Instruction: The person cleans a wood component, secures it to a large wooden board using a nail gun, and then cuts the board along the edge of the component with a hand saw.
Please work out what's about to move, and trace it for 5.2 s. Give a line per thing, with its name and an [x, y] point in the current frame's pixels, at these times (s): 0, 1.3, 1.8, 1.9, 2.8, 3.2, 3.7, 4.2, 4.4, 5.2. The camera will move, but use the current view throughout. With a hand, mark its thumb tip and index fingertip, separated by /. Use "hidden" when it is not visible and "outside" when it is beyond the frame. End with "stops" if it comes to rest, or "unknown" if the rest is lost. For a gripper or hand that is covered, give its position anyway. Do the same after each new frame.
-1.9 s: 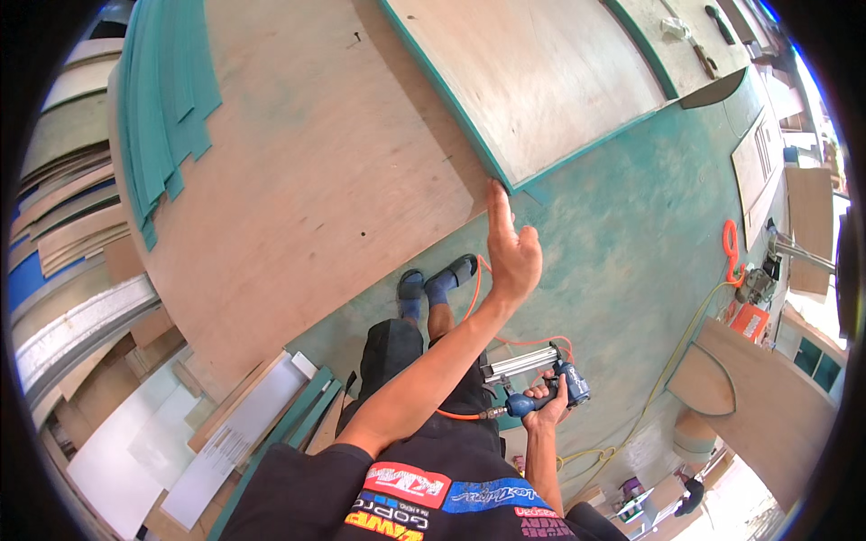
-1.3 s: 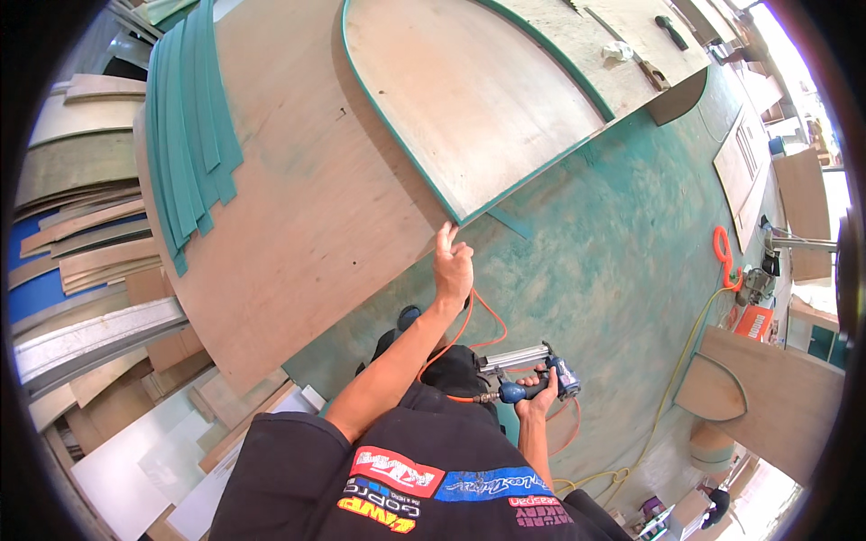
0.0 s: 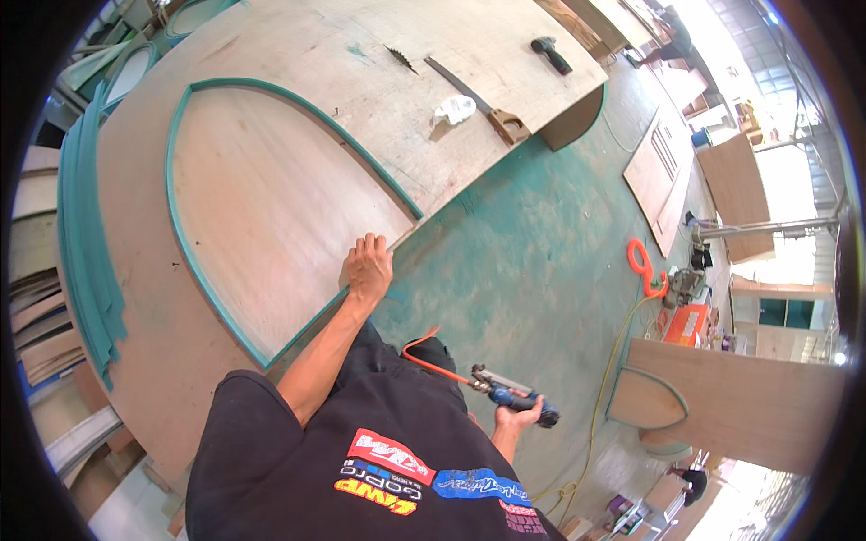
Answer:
blue pneumatic nail gun: [520, 399] [526, 90] stops
white plastic glue bag: [455, 110] [455, 110] [478, 177] [464, 203] [443, 228] [504, 281] [519, 295] [549, 277] [556, 278] [524, 242]
arched plywood panel with teal edging: [277, 210] [277, 210] [277, 210] [277, 210] [277, 225] [290, 240] [296, 236] [310, 206] [319, 196] [321, 193]
left hand: [388, 258]/[380, 243] [466, 340]/[456, 349] [475, 356]/[471, 359] [466, 356]/[464, 359] [328, 294]/[328, 301] [344, 299]/[344, 290] [322, 295]/[324, 282] [326, 277]/[332, 264] stops
right hand: [543, 397]/[529, 393] [473, 115]/[469, 89] [442, 167]/[438, 159] [421, 198]/[426, 187] [420, 233]/[417, 219] [478, 252]/[472, 266] [495, 257]/[493, 265] [511, 204]/[495, 220] [519, 207]/[500, 232] [483, 175]/[456, 194]

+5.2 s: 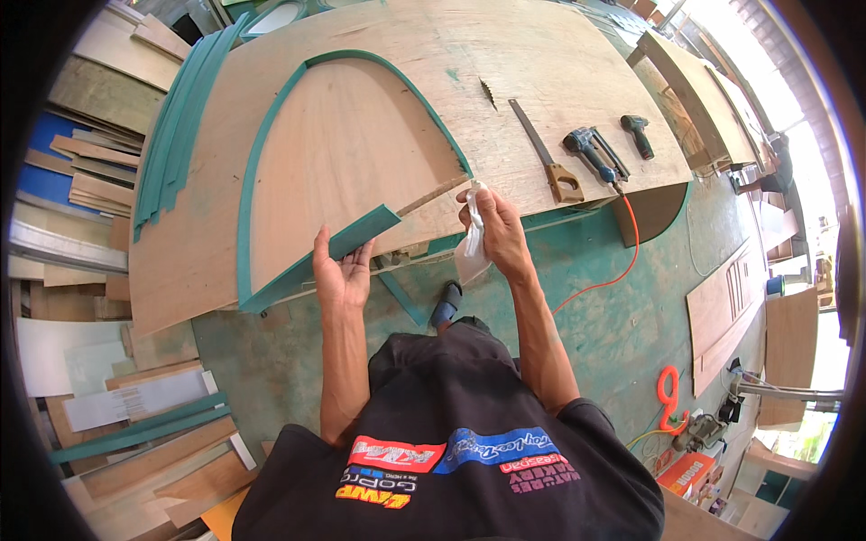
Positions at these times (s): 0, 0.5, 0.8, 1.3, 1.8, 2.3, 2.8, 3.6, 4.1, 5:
white plastic glue bag: [472, 243] [472, 235] [473, 236] [472, 237] [439, 243] [421, 252] [427, 250] [528, 228] [537, 167] [513, 135]
arched plywood panel with teal edging: [345, 156] [346, 153] [344, 153] [345, 152] [344, 152] [346, 153] [345, 153] [336, 180] [336, 179] [335, 169]
left hand: [323, 226]/[341, 227] [323, 227]/[342, 230] [323, 228]/[342, 230] [322, 228]/[341, 229] [321, 227]/[341, 228] [322, 228]/[342, 230] [321, 228]/[342, 232] [351, 266]/[359, 265] [346, 279]/[356, 279] [333, 263]/[343, 262]
right hand: [482, 189]/[457, 203] [473, 194]/[462, 194] [472, 192]/[461, 194] [470, 191]/[457, 198] [437, 206]/[425, 209] [412, 218]/[405, 224] [416, 216]/[406, 221] [534, 209]/[526, 209] [536, 171]/[542, 156] [513, 144]/[517, 128]

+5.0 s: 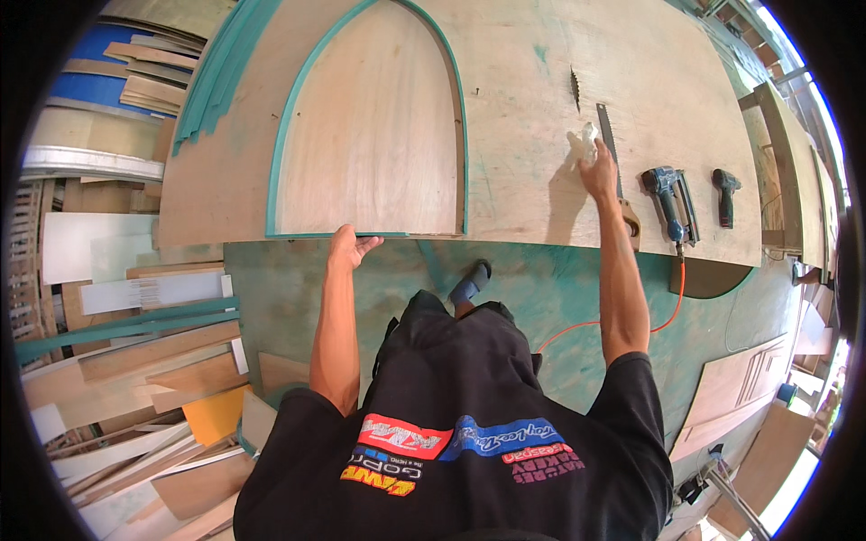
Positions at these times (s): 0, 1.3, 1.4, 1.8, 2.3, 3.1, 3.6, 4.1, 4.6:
short teal strip: [432, 265] [441, 240] [449, 242] [400, 329] [332, 379] [446, 277] [496, 220] stops
left hand: [352, 226]/[364, 225] [431, 399]/[422, 405] [433, 397]/[423, 401] [396, 390]/[399, 384] [276, 526]/[256, 498] [375, 316]/[376, 309] [433, 225]/[431, 221] [423, 220]/[433, 226] [419, 217]/[431, 226]
right hand: [585, 155]/[596, 137] [430, 273]/[448, 260] [436, 272]/[452, 262] [424, 355]/[416, 336] [359, 410]/[328, 404] [494, 306]/[484, 297] [532, 242]/[525, 231] [528, 234]/[520, 225] [527, 233]/[520, 223]

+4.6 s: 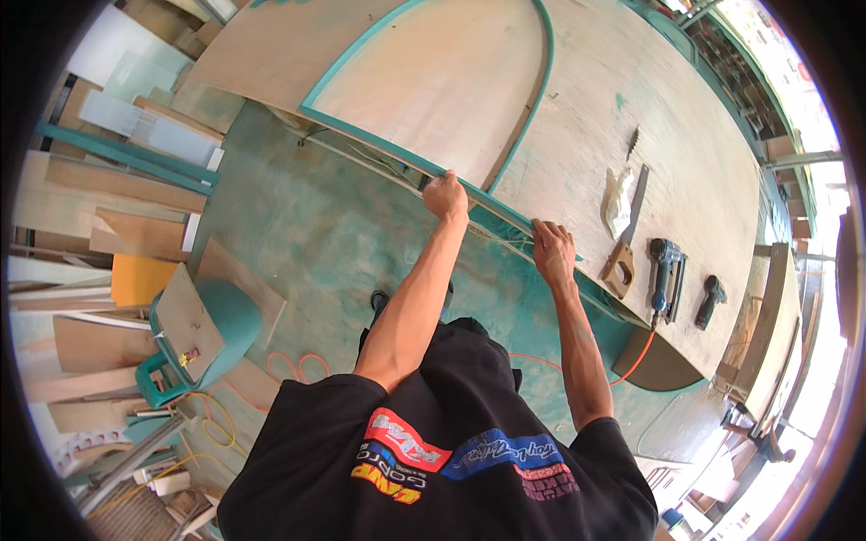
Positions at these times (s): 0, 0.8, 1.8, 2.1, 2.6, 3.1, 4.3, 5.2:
blue pneumatic nail gun: [666, 275] [668, 266] [659, 338] [590, 350] [476, 264] [444, 239] [444, 244] [418, 227]
short teal strip: [506, 214] [520, 220] [517, 223] [522, 221] [519, 223] [519, 219] [506, 220] [506, 217]
left hand: [448, 170]/[453, 184] [443, 169]/[441, 174] [452, 190]/[438, 159] [452, 183]/[452, 173] [444, 184]/[440, 175] [454, 178]/[449, 165] [467, 186]/[461, 169] [477, 183]/[479, 170]
right hand: [537, 233]/[535, 221] [662, 286]/[685, 288] [656, 349]/[655, 346] [589, 357]/[584, 359] [475, 269]/[465, 267] [450, 232]/[444, 225] [446, 226]/[440, 219] [420, 208]/[413, 205]

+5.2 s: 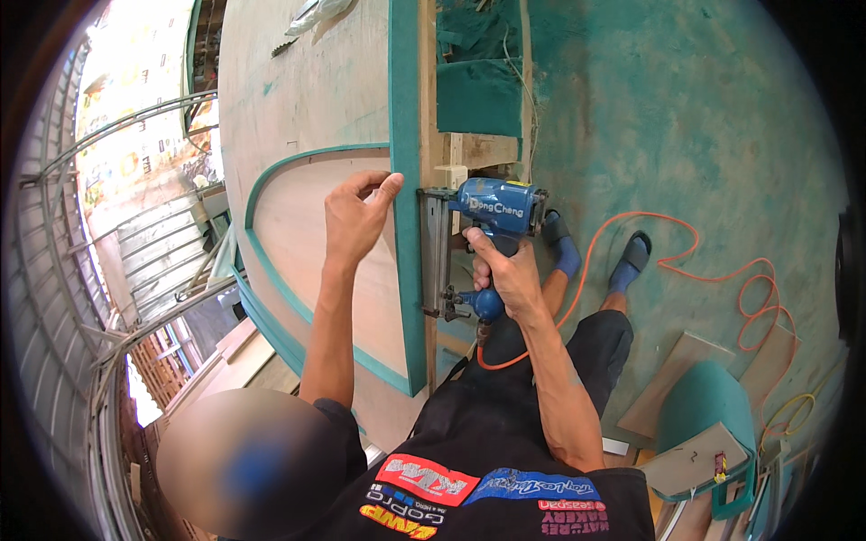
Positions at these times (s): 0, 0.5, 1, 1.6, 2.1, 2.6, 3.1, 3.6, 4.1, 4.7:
blue pneumatic nail gun: [480, 237] [481, 239] [477, 260] [481, 259] [501, 223] [489, 191] stops
left hand: [398, 176]/[391, 180] [399, 180]/[382, 175] [398, 176]/[382, 170] [399, 176]/[385, 170] [383, 175]/[383, 176] [394, 143]/[400, 139] [389, 142]/[384, 148] [388, 144]/[376, 152] stops
right hand: [472, 233]/[478, 242] [470, 236]/[475, 244] [468, 256]/[471, 264] [473, 257]/[471, 262] [505, 214]/[494, 223] [489, 180]/[478, 198] [484, 181]/[476, 198] [484, 186]/[478, 201] stops

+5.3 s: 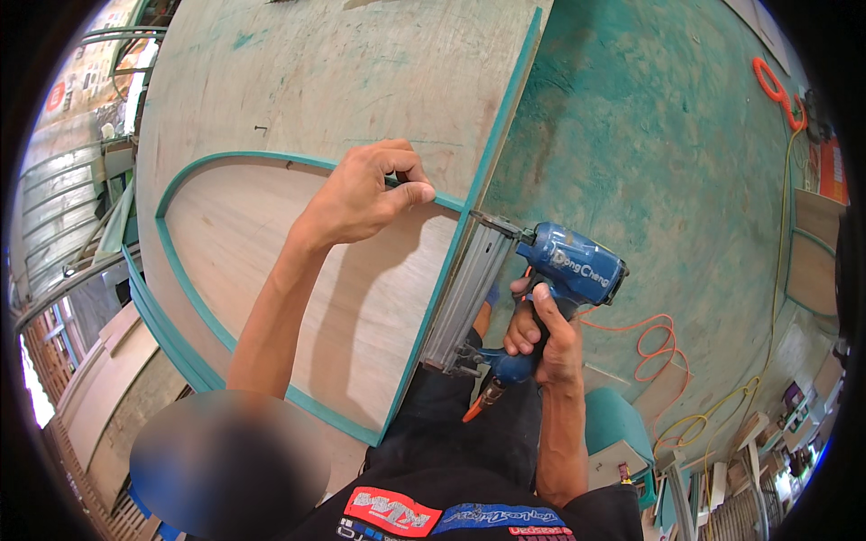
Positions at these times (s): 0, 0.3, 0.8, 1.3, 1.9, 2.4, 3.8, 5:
blue pneumatic nail gun: [534, 287] [535, 286] [536, 286] [534, 285] [533, 285] [533, 286] [596, 301] outside
left hand: [430, 190]/[409, 195] [430, 191]/[412, 195] [451, 361]/[431, 332] [455, 375]/[426, 347] [450, 371]/[428, 348] [447, 371]/[428, 346] [440, 372]/[416, 357] [463, 282]/[408, 282]
right hand: [543, 284]/[518, 287] [543, 284]/[519, 286] [544, 283]/[519, 284] [540, 285]/[518, 286] [539, 283]/[517, 285] [537, 284]/[515, 287] [623, 288]/[598, 288] outside

